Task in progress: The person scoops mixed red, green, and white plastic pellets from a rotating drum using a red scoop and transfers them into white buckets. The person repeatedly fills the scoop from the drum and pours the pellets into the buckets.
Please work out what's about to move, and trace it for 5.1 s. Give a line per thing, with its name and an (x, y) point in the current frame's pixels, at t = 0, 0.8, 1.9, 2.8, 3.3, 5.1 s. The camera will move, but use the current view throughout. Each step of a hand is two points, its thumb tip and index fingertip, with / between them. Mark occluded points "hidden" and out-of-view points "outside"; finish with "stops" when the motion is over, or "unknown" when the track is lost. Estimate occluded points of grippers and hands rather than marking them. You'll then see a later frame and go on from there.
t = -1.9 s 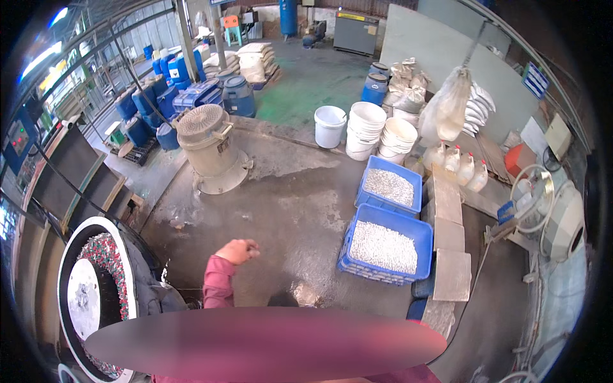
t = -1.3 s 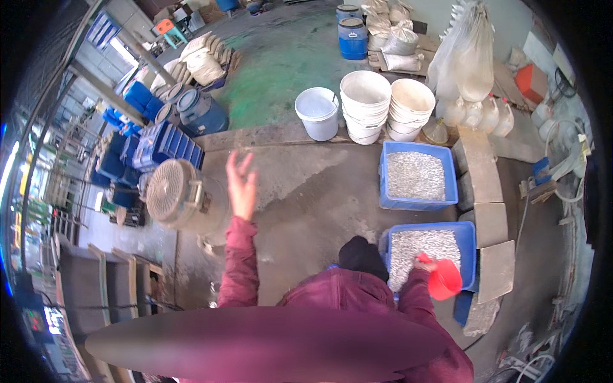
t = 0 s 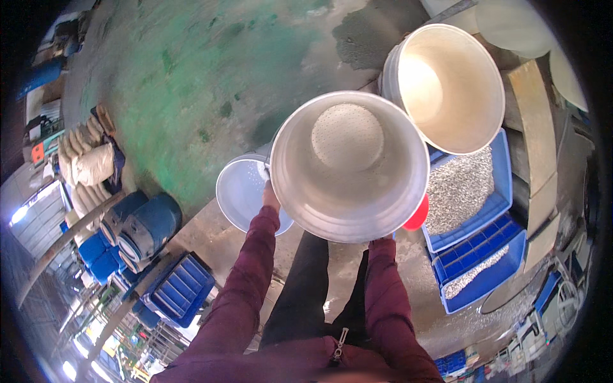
red plastic scoop: (416, 213) hidden outside (338, 358) (344, 369) outside
white bucket with wire handle: (349, 166) (436, 318) outside (366, 354) (364, 367) (364, 367)
white bucket with wire handle: hidden hidden outside (407, 347) (404, 353) (404, 353)
left hand: (277, 179)/(281, 178) (309, 171)/(312, 184) outside (423, 341)/(427, 338) (421, 343)/(427, 346) outside

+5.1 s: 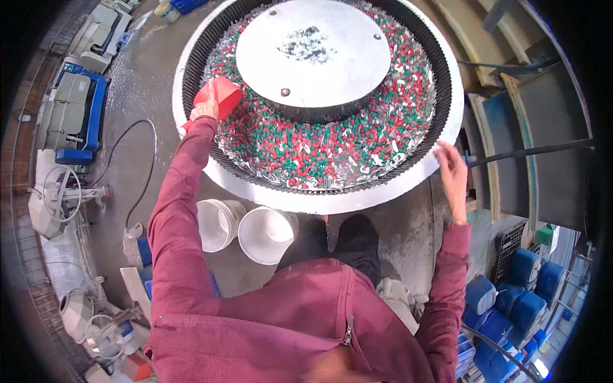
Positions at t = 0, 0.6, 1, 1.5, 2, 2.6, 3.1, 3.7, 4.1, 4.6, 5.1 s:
red plastic scoop: (217, 99) (304, 151) (348, 158) (311, 169) (213, 264) (237, 254) (203, 253) (256, 138) (340, 156) (342, 152) (236, 225)
left hand: (211, 111)/(206, 85) (316, 167)/(287, 151) (345, 169)/(341, 164) (307, 200)/(316, 200) (219, 286)/(219, 279) (255, 271)/(243, 255) (216, 262)/(196, 264) (257, 156)/(245, 131) (336, 169)/(318, 156) (339, 177)/(344, 174) (248, 253)/(252, 253)
right hand: (440, 159)/(439, 148) (352, 132)/(358, 123) (377, 129)/(371, 124) (403, 128)/(403, 105) (394, 117)/(395, 102) (443, 114)/(441, 98) (444, 114)/(441, 103) (384, 109)/(384, 106) (355, 130)/(357, 130) (402, 120)/(398, 97) (393, 118)/(392, 101)

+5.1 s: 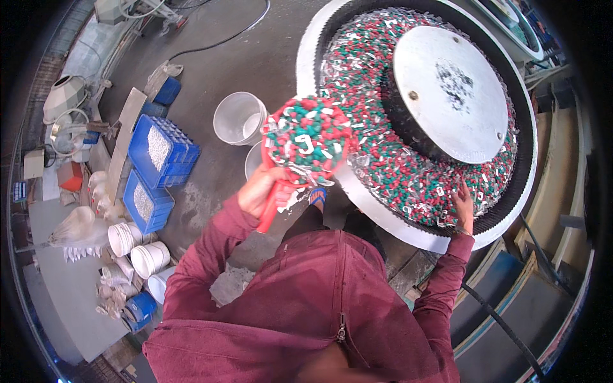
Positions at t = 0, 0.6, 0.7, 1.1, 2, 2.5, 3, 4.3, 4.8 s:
red plastic scoop: (305, 146) (237, 159) (243, 160) (235, 164) (354, 104) (401, 180) (401, 168) (237, 158) (243, 172)
left hand: (291, 174)/(293, 177) (242, 184)/(233, 161) (246, 185)/(245, 162) (246, 181)/(232, 165) (341, 120)/(345, 90) (400, 183)/(394, 167) (381, 189)/(385, 189) (244, 183)/(236, 161) (245, 185)/(247, 184)
right hand: (452, 193)/(462, 182) (471, 218)/(484, 208) (477, 223)/(490, 211) (490, 232)/(497, 225) (456, 176)/(456, 177) (431, 178)/(434, 175) (465, 203)/(481, 186) (492, 224)/(502, 212) (318, 208)/(316, 191)

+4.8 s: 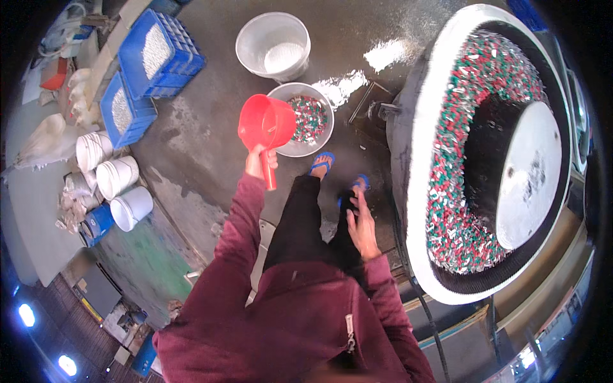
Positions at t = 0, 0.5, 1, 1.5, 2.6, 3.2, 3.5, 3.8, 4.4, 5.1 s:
red plastic scoop: (266, 125) (292, 155) (270, 160) (257, 151) (439, 122) (439, 223) (458, 227) (466, 227) (277, 123) (272, 89)
left hand: (265, 144)/(268, 143) (301, 173)/(293, 169) (287, 169)/(290, 174) (273, 168)/(269, 161) (418, 132)/(447, 106) (434, 223)/(434, 225) (438, 238)/(440, 235) (437, 247)/(437, 245) (259, 162)/(240, 118) (270, 120)/(234, 87)
right hand: (351, 211)/(358, 192) (362, 162)/(366, 158) (367, 153)/(368, 152) (299, 152)/(309, 140) (462, 221)/(461, 224) (469, 240)/(474, 231) (468, 260)/(486, 253) (465, 260)/(480, 254) (466, 266)/(479, 259) (469, 287)/(481, 281)

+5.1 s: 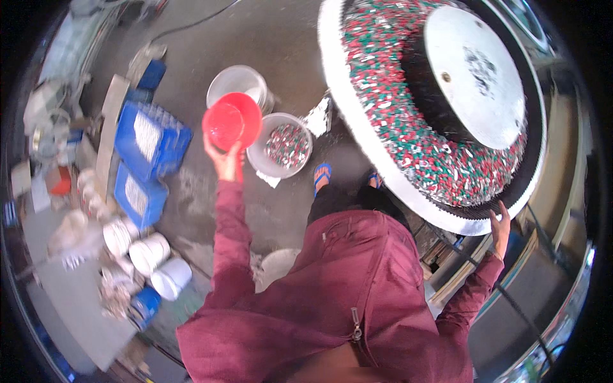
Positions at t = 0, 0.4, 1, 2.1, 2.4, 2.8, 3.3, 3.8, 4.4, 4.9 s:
red plastic scoop: (233, 123) (381, 24) (400, 137) (325, 129) (244, 143) (245, 140) (241, 121) (374, 40) (424, 165) (443, 166)
left hand: (240, 144)/(209, 132) (351, 32)/(367, 0) (398, 156)/(384, 126) (308, 166)/(309, 167) (239, 170)/(231, 154) (251, 170)/(248, 144) (246, 144)/(213, 129) (359, 51)/(373, 28) (428, 173)/(416, 162) (429, 184)/(431, 179)
right hand: (492, 211)/(501, 200) (483, 166)/(492, 160) (444, 145)/(443, 143) (480, 179)/(487, 169) (481, 184)/(486, 175) (500, 210)/(508, 200) (496, 204)/(502, 195) (479, 153)/(482, 152) (458, 156)/(459, 152) (484, 192)/(496, 179)

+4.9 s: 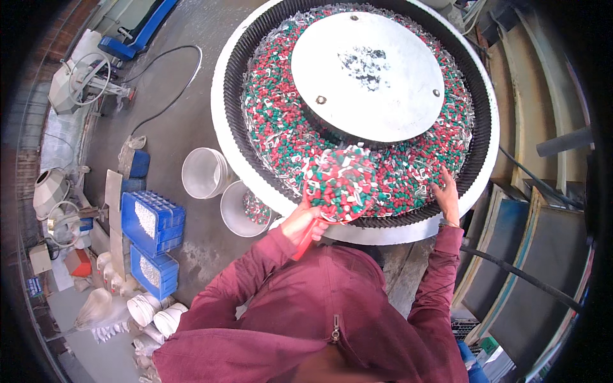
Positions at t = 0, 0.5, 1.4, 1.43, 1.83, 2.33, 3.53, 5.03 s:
red plastic scoop: (339, 188) (201, 206) (207, 216) (206, 217) (186, 139) (276, 121) (323, 189) (189, 206)
left hand: (326, 212)/(331, 205) (199, 231)/(202, 231) (221, 232)/(208, 217) (219, 232)/(205, 220) (185, 165)/(155, 148) (268, 140)/(267, 110) (305, 217)/(312, 204) (197, 219)/(173, 215)
right hand: (432, 185)/(443, 165) (410, 173)/(421, 156) (441, 193)/(453, 179) (439, 193)/(450, 178) (428, 180)/(438, 165) (412, 151)/(417, 154) (436, 181)/(443, 166) (456, 195)/(459, 185)

